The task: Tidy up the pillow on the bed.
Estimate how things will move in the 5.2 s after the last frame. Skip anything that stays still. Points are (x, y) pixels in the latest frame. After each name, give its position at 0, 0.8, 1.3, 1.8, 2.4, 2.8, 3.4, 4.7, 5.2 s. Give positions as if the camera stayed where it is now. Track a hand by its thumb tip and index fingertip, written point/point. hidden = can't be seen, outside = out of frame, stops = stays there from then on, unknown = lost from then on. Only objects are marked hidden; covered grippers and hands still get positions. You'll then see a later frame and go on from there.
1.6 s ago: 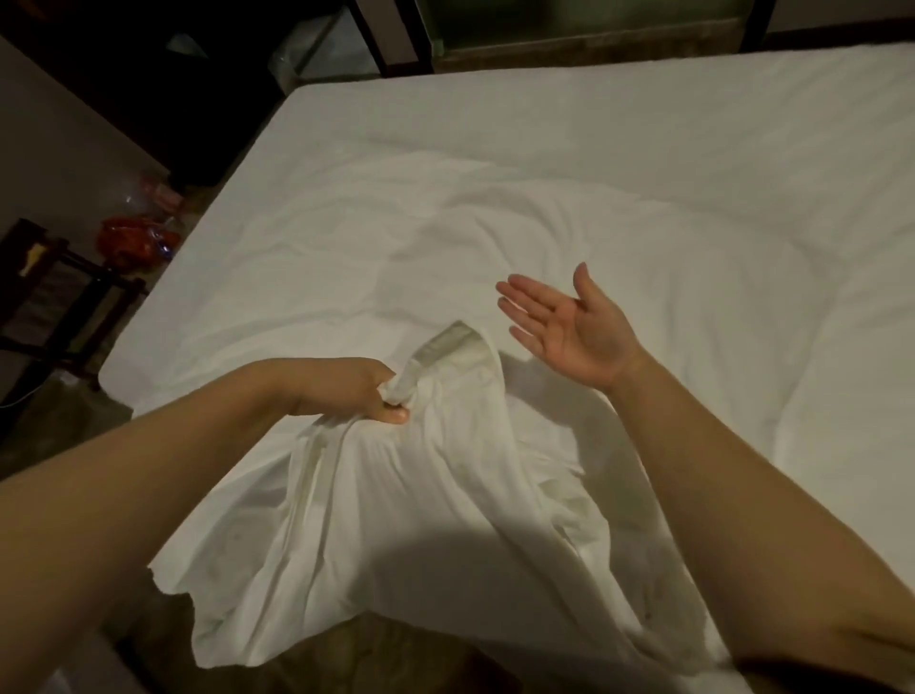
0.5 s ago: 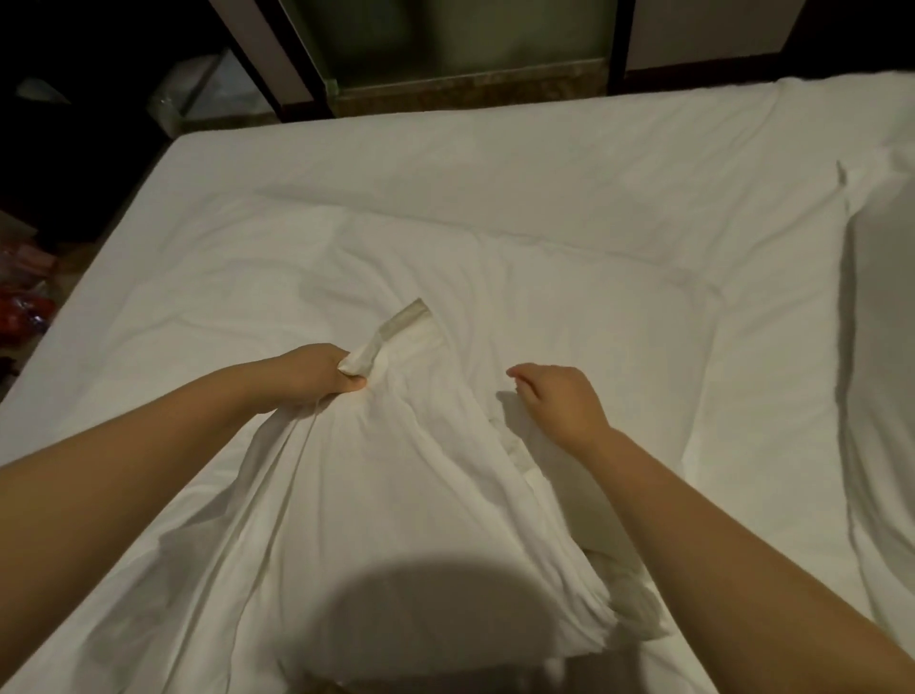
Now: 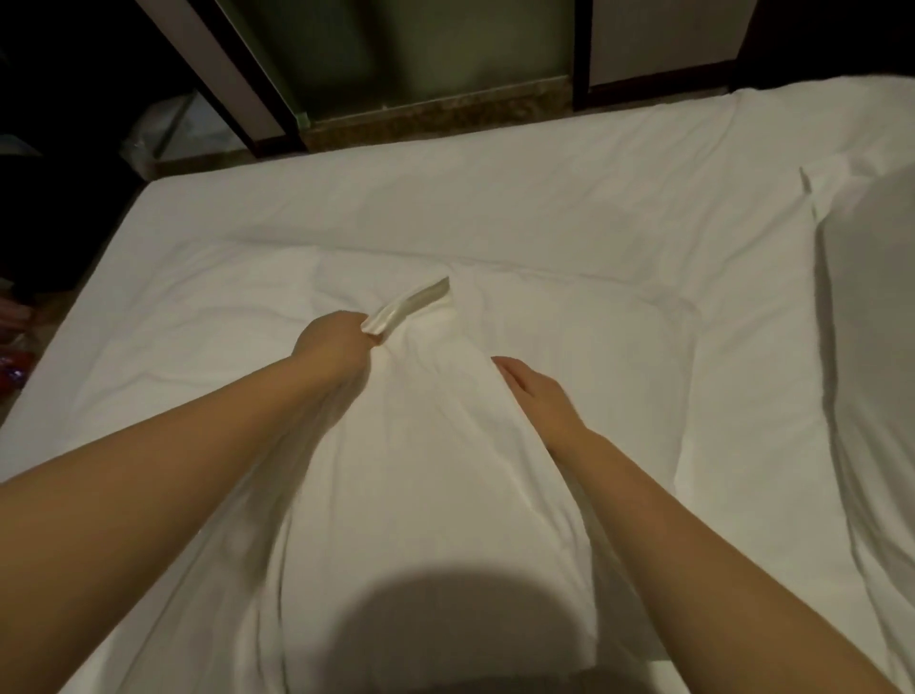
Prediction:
white pillowcase: (400, 508) (550, 428) (558, 444) (448, 383) (255, 520) (139, 534) (183, 490) (2, 583) outside
left hand: (371, 333)/(366, 347) (648, 275)/(651, 287) (653, 306)/(638, 305) (595, 323)/(606, 277) (395, 434)/(392, 364) (204, 569)/(189, 511) unknown
right hand: (496, 365)/(487, 355) (683, 323)/(710, 286) (627, 325)/(641, 304) (624, 343)/(639, 315) (423, 405)/(423, 343) (222, 547)/(239, 480) (182, 530)/(222, 478) outside outside

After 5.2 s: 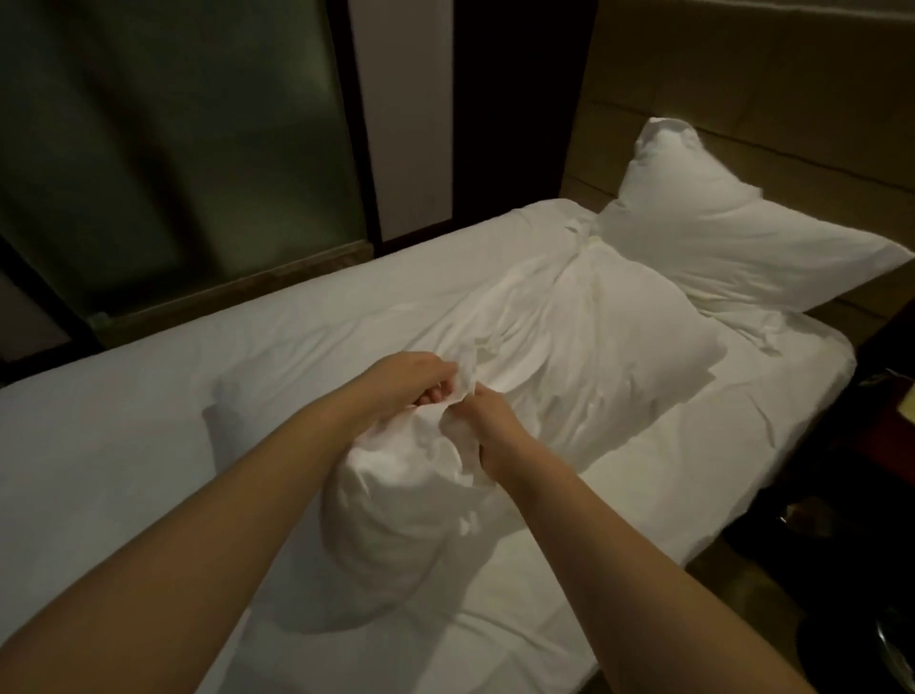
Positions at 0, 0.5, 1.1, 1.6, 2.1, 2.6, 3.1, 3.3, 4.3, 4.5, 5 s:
white pillowcase: (515, 379) (451, 371) (437, 333) (376, 372) (376, 392) (375, 404) (401, 398) (399, 402) (379, 568) (347, 573) (347, 563)
long white pillow: (300, 393) (300, 393) (457, 365) (396, 405) (396, 421) (391, 427) (421, 406) (426, 398) (421, 478) (389, 465) (399, 466)
left hand: (450, 371)/(446, 390) (286, 381)/(281, 316) (241, 304)/(231, 279) (299, 344)/(294, 336) (308, 359)/(299, 347) (306, 370)/(292, 345) (298, 521)/(256, 549) (296, 530)/(270, 534) outside outside outside
right hand: (439, 399)/(429, 392) (327, 316)/(330, 313) (365, 314)/(367, 294) (347, 323)/(351, 306) (352, 347)/(355, 331) (360, 348)/(362, 326) (336, 488)/(346, 446) (369, 583)/(344, 494) outside outside outside

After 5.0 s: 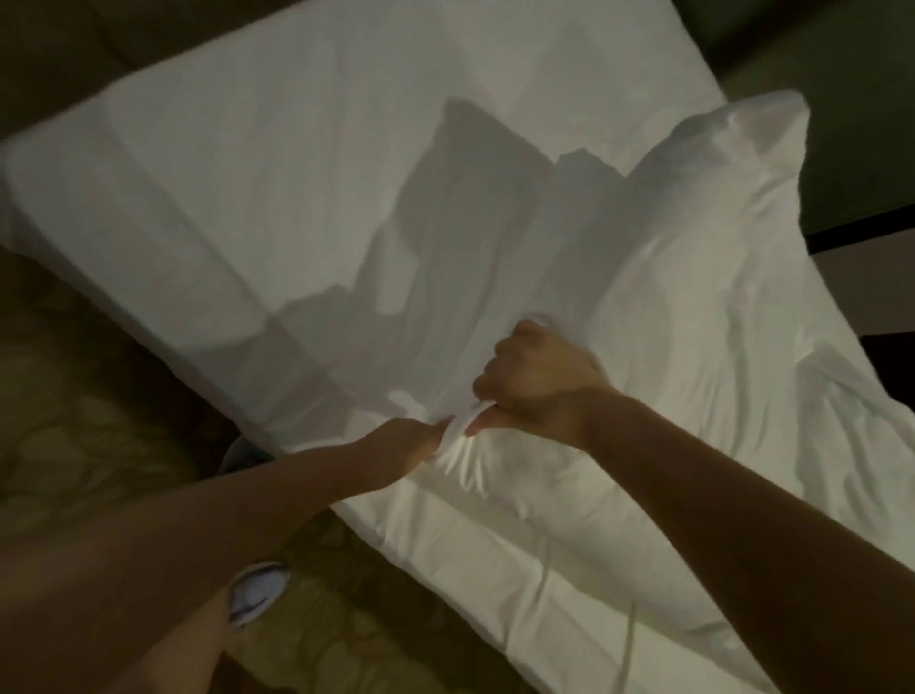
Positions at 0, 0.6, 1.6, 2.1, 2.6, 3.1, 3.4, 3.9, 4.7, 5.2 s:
white pillowcase: (729, 408) (686, 403) (716, 368) (658, 337) (617, 359) (736, 426) (814, 503) (833, 554) (867, 575) (866, 564)
long white pillow: (729, 408) (686, 403) (716, 368) (658, 337) (617, 359) (736, 426) (814, 503) (833, 554) (867, 575) (866, 564)
left hand: (470, 412)/(446, 450) (566, 374)/(534, 337) (703, 221)/(633, 187) (666, 138)/(633, 148) (599, 165)/(560, 167) (801, 290)/(803, 255) (901, 446)/(868, 407) (899, 495)/(873, 457) outside outside
right hand: (465, 428)/(506, 404) (549, 233)/(564, 248) (728, 160)/(765, 155) (717, 196)/(695, 187) (645, 239)/(651, 217) (798, 329)/(799, 309) (894, 469)/(895, 450) (895, 548)/(892, 523) outside outside

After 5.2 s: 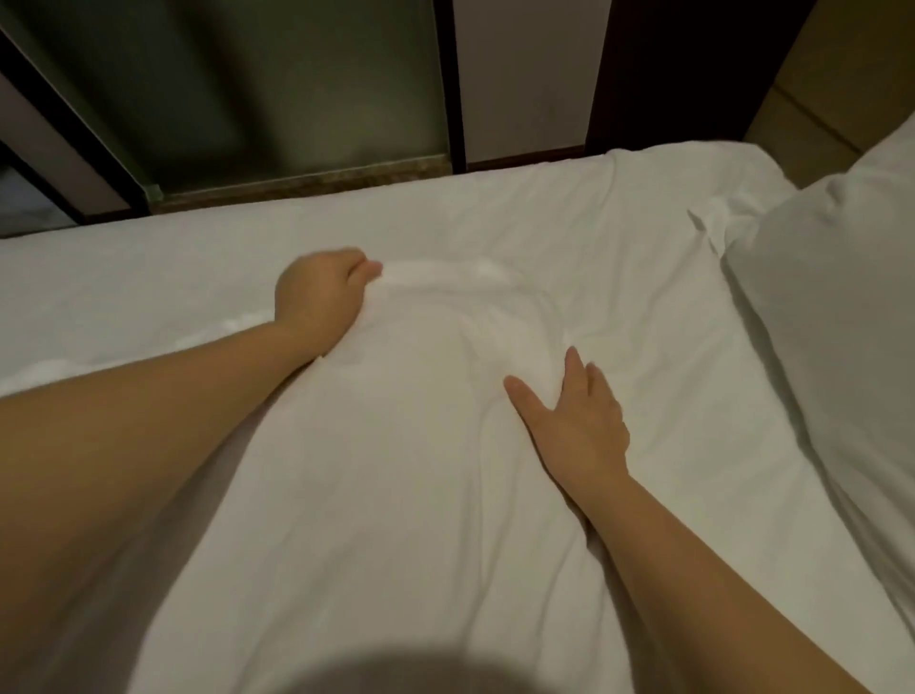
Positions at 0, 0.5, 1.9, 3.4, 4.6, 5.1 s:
white pillowcase: (372, 501) (399, 488) (113, 513) (99, 562) (156, 630) (361, 663)
long white pillow: (372, 501) (399, 488) (113, 513) (99, 562) (156, 630) (361, 663)
left hand: (373, 256)/(368, 272) (391, 336)/(380, 363) (18, 310)/(22, 324) (3, 459)/(27, 431) (298, 563)/(338, 547) (619, 673)/(626, 593)
right hand: (512, 375)/(576, 342) (468, 381)/(489, 345) (162, 341)/(191, 342) (145, 436)/(178, 395) (339, 554)/(366, 494) outside/(630, 646)

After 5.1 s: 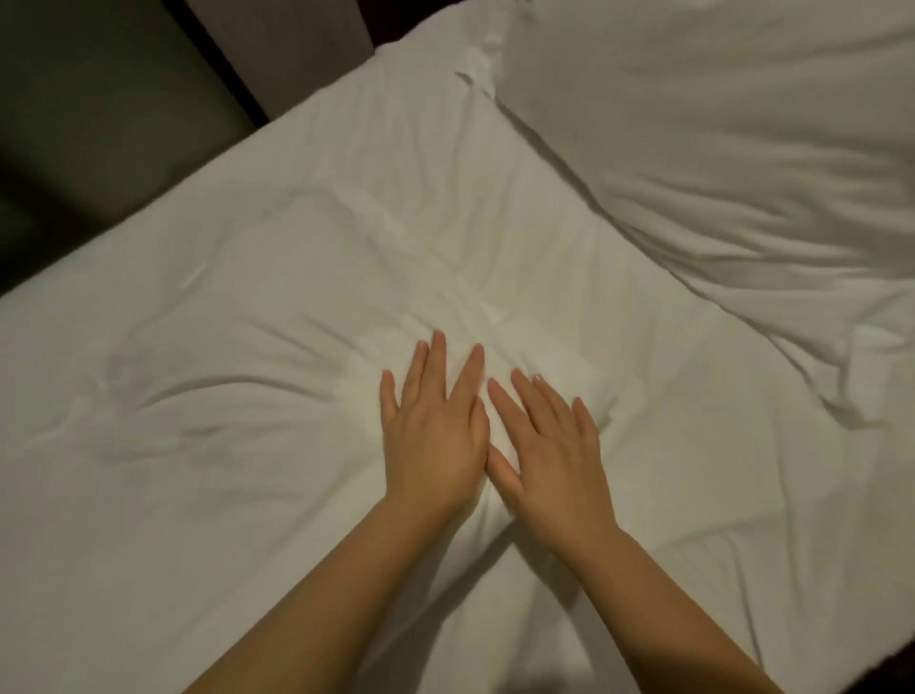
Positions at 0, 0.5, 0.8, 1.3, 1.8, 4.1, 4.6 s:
white pillowcase: (286, 486) (429, 386) (499, 383) (523, 396) (523, 421) (434, 322) (381, 340)
long white pillow: (286, 486) (429, 386) (499, 383) (523, 396) (523, 421) (434, 322) (381, 340)
left hand: (473, 394)/(474, 352) (562, 345)/(524, 341) (573, 355)/(561, 359) (571, 373)/(547, 379) (582, 393)/(567, 393) (547, 428)/(555, 404) unknown
right hand: (483, 432)/(491, 383) (566, 379)/(566, 367) (600, 388)/(602, 381) (607, 396)/(604, 388) (610, 411)/(608, 394) (501, 384)/(494, 390) (495, 392)/(525, 396)

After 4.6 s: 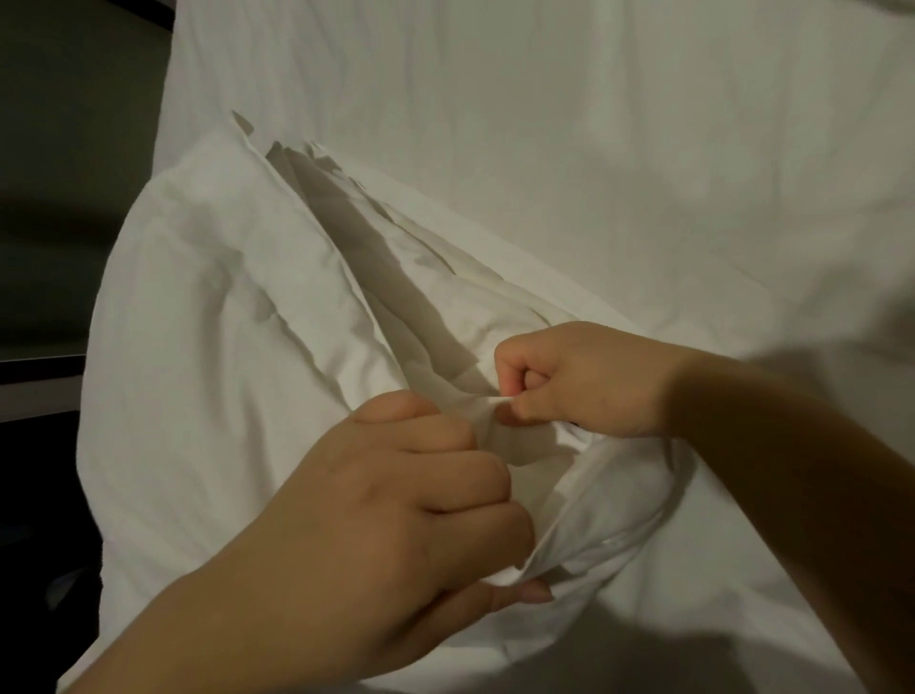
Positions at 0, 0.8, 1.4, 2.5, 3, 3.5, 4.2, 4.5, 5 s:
white pillowcase: (243, 444) (339, 581) (420, 587) outside outside outside (270, 580) (284, 558) (276, 613)
long white pillow: (243, 444) (339, 581) (420, 587) outside outside outside (270, 580) (284, 558) (276, 613)
right hand: (478, 407)/(522, 407) (593, 414)/(523, 464) (680, 353)/(616, 463) (494, 524)/(526, 444) outside/(156, 650) (116, 682)/(116, 611) (208, 531)/(203, 491) (231, 511)/(227, 477) (214, 559)/(203, 519)

